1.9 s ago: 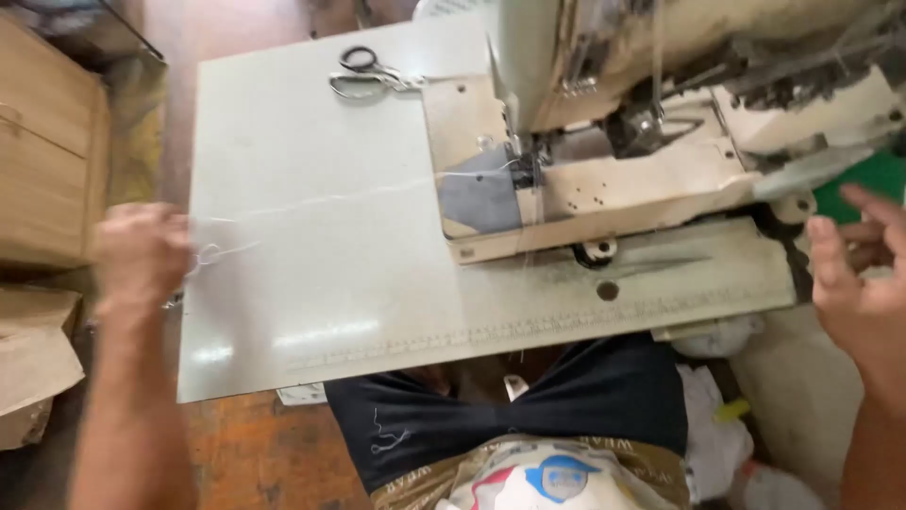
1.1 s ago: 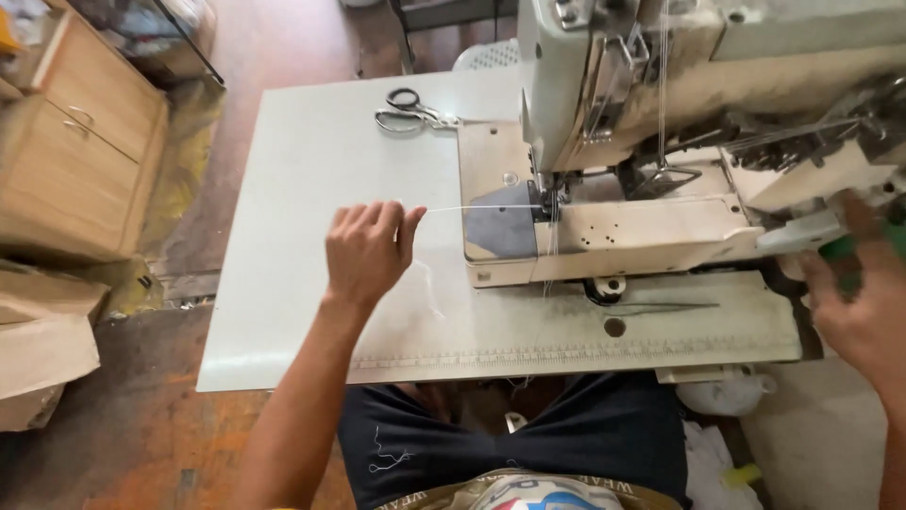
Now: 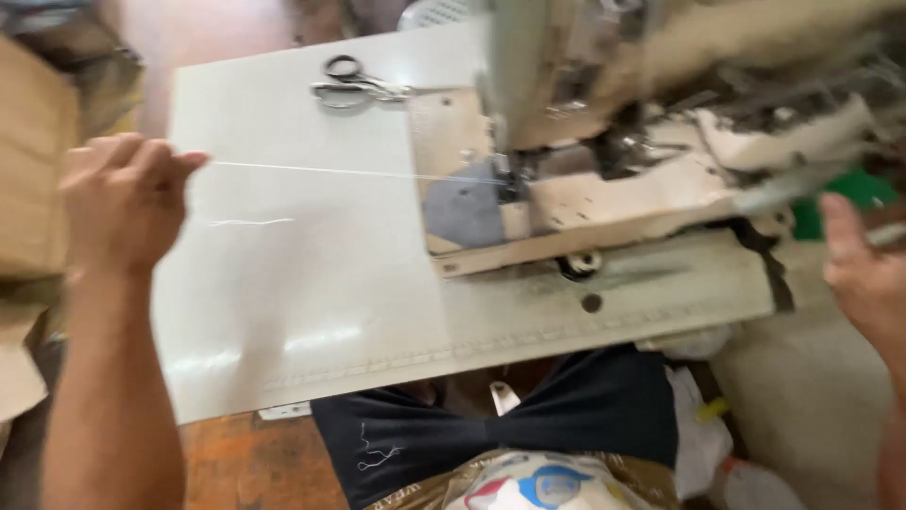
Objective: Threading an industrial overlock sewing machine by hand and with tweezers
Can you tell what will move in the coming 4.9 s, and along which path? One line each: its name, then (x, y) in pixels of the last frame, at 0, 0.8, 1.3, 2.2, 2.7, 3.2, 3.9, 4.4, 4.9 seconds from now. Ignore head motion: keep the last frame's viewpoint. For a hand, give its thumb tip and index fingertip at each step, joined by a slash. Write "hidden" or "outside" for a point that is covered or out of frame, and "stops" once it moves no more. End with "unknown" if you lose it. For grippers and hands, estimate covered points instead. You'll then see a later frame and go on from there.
beige hinged machine front cover: (630, 205) (620, 201) (603, 284) (593, 288) stops
white and pale blue looper thread: (347, 171) (324, 180) (318, 185) (334, 231) (293, 209) (263, 218) (247, 236) (247, 252) (445, 199)
left hand: (197, 145)/(159, 173) (171, 166)/(132, 210) (156, 172)/(110, 224) (165, 286)/(107, 341) (87, 227)/(47, 282) (19, 240)/outside outside outside outside
right hand: (812, 197)/(889, 143) (574, 257)/(598, 184) (594, 351)/(614, 312) (547, 242)/(554, 206) (558, 204)/(549, 204) (580, 200)/(570, 195) (562, 193)/(556, 183) (573, 194)/(586, 168) (616, 344)/(653, 296)

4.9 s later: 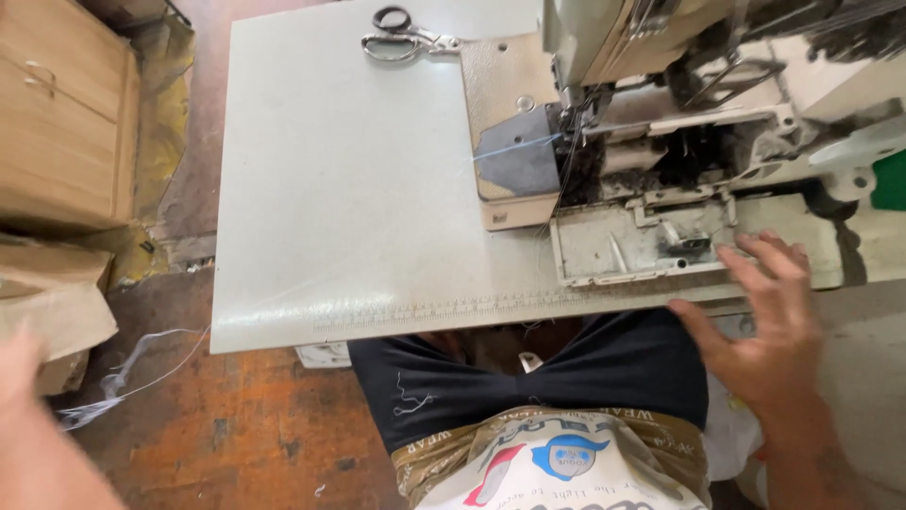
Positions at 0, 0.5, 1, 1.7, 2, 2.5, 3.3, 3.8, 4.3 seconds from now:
large metal scissors: (436, 42) (436, 42) (436, 42) (436, 42) (436, 42) (436, 42) (436, 42) (422, 27) (352, 293)
beige hinged machine front cover: (648, 244) (664, 247) (683, 216) (680, 170) (678, 167) (681, 158) stops
white and pale blue needle threads: hidden hidden hidden (544, 182) (573, 269) (567, 203) stops
left hand: (50, 275)/(16, 298) (474, 159)/(442, 177) (609, 156)/(546, 130) (529, 229)/(534, 255) (588, 385)/(563, 370) (476, 162)/(450, 197) (284, 133)/(276, 124) (422, 29)/(403, 30) (341, 293)/(396, 287)
right hand: (671, 301)/(717, 251) (637, 268)/(649, 232) (655, 229)/(644, 213) (621, 209)/(630, 157) (632, 180)/(629, 143) (643, 246)/(655, 228) (632, 253)/(646, 232) (617, 257)/(640, 229) (531, 381)/(497, 337)

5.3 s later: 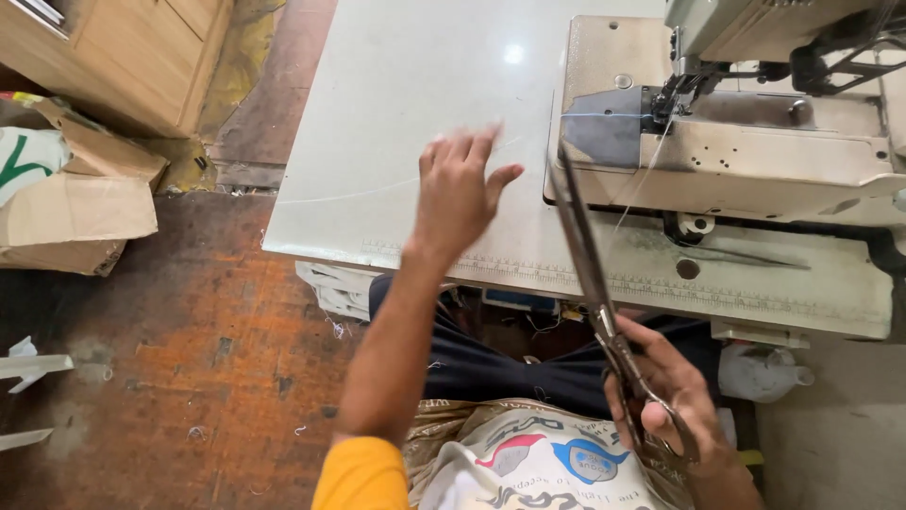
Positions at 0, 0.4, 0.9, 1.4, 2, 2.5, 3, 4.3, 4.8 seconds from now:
large metal scissors: (600, 305) (589, 296) (535, 268) (466, 192) (475, 187) stops
white and pale blue looper thread: (595, 115) (563, 146) (611, 142) stops
white and pale blue needle threads: (637, 191) (637, 191) (637, 191) (637, 191) (621, 232) (640, 255) (624, 296) (635, 278) (632, 246)
left hand: (521, 170)/(500, 122) (470, 171)/(463, 189) unknown
right hand: (651, 417)/(613, 323) (619, 372)/(591, 303) (537, 340)/(543, 280) (496, 260)/(468, 217) (611, 345)/(586, 337) (674, 284)/(638, 290) (662, 233)/(646, 216) (632, 381)/(615, 376) (647, 332)/(656, 305)

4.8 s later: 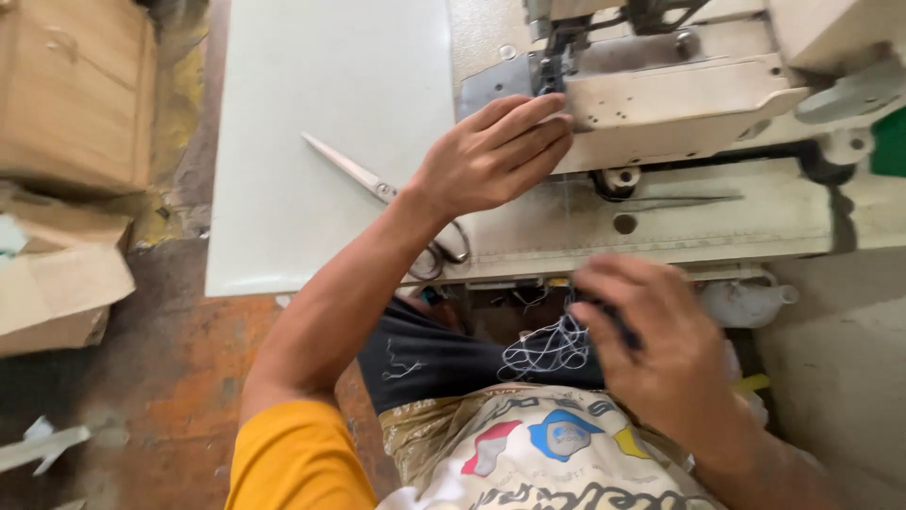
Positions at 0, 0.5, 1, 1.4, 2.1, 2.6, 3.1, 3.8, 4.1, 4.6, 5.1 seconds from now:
large metal scissors: (388, 194) (431, 233) (789, 340) (702, 269) (780, 305) (712, 214) (560, 245) (506, 221) stops
white and pale blue needle threads: (566, 213) (575, 208) (572, 203) (562, 104) (555, 102) (554, 101) (556, 116) (549, 98) (541, 105) (555, 94) (563, 106)
left hand: (562, 138)/(572, 136) (572, 137)/(572, 140) (572, 139)/(569, 141) (569, 138)/(570, 142) (553, 146)/(560, 148) (558, 146)/(553, 149) (553, 169)/(562, 165) (521, 143)/(518, 139) (507, 141)/(503, 141) (516, 145)/(516, 144) (569, 161)/(598, 135)
right hand: (568, 305)/(570, 276) (457, 280)/(448, 237) (830, 481)/(811, 355) (744, 358)/(715, 281) (804, 405)/(778, 312) (758, 305)/(727, 224) (573, 292)/(565, 253) (567, 67)/(550, 95) (581, 99)/(581, 121) (575, 91)/(571, 100) (602, 178)/(595, 187)

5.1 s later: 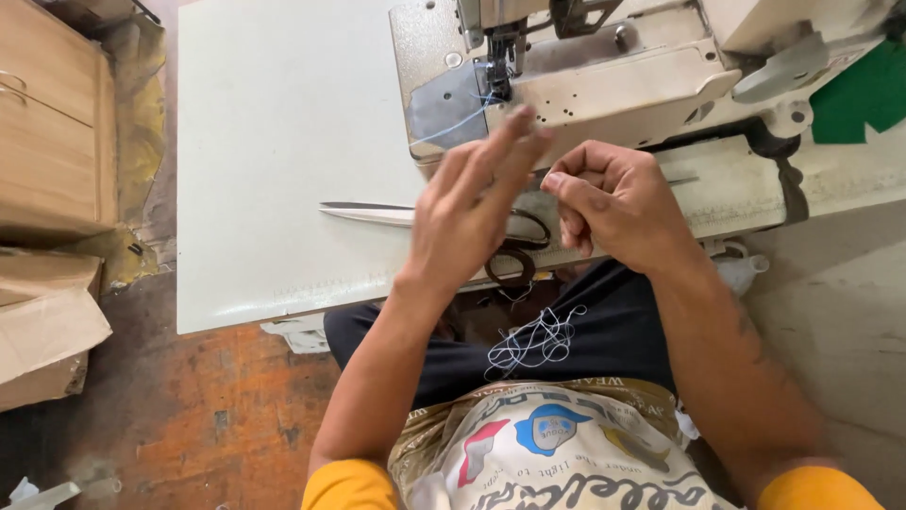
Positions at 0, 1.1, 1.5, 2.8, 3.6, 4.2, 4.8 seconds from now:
curved metal tweezers: (679, 180) (668, 169) (592, 107) (592, 141) (574, 165) (573, 150) (558, 104)
white and pale blue needle threads: (510, 113) (492, 106) (518, 119) (527, 119) (524, 118) (528, 113) (504, 79)
left hand: (522, 166)/(545, 140) (501, 169)/(491, 167) (534, 170)/(514, 116) (525, 154)/(529, 146) (542, 164)/(547, 152) (532, 151)/(533, 130) (511, 146)/(489, 120)
right hand: (555, 180)/(550, 189) (662, 182)/(654, 166) (531, 122)/(542, 138) (582, 153)/(578, 115) (577, 174)/(574, 154) (580, 151)/(576, 146) (536, 95)/(547, 95)

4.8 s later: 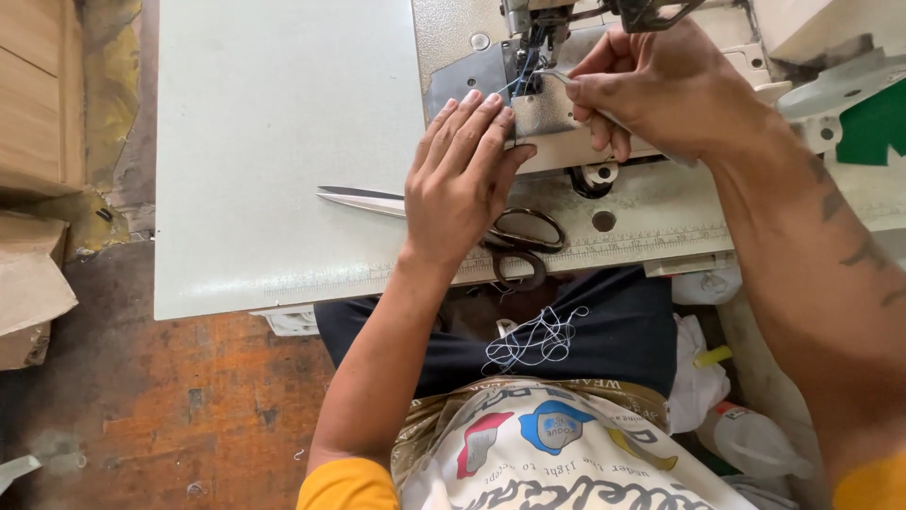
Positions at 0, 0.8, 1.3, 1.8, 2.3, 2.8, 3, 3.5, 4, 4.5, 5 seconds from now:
curved metal tweezers: (602, 108) (613, 115) (612, 115) (600, 127) (599, 130) (598, 132) (597, 130) (598, 132) (594, 128) (512, 114) (432, 101)
left hand: (534, 146)/(513, 115) (530, 145)/(512, 113) (530, 144)/(512, 112) (528, 142)/(512, 115) (527, 143)/(511, 116) (525, 145)/(511, 116) (524, 145)/(510, 115) (526, 145)/(510, 114) (526, 145)/(510, 114) (531, 221)/(491, 160) (432, 87)/(451, 81)
right hand: (566, 92)/(579, 92) (564, 78)/(570, 93) (563, 77)/(570, 92) (548, 86)/(564, 90) (546, 87)/(561, 95) (545, 85)/(560, 95) (545, 83)/(559, 97) (544, 79)/(561, 93) (541, 75)/(555, 94) (611, 137)/(614, 139) (632, 157)/(638, 150)

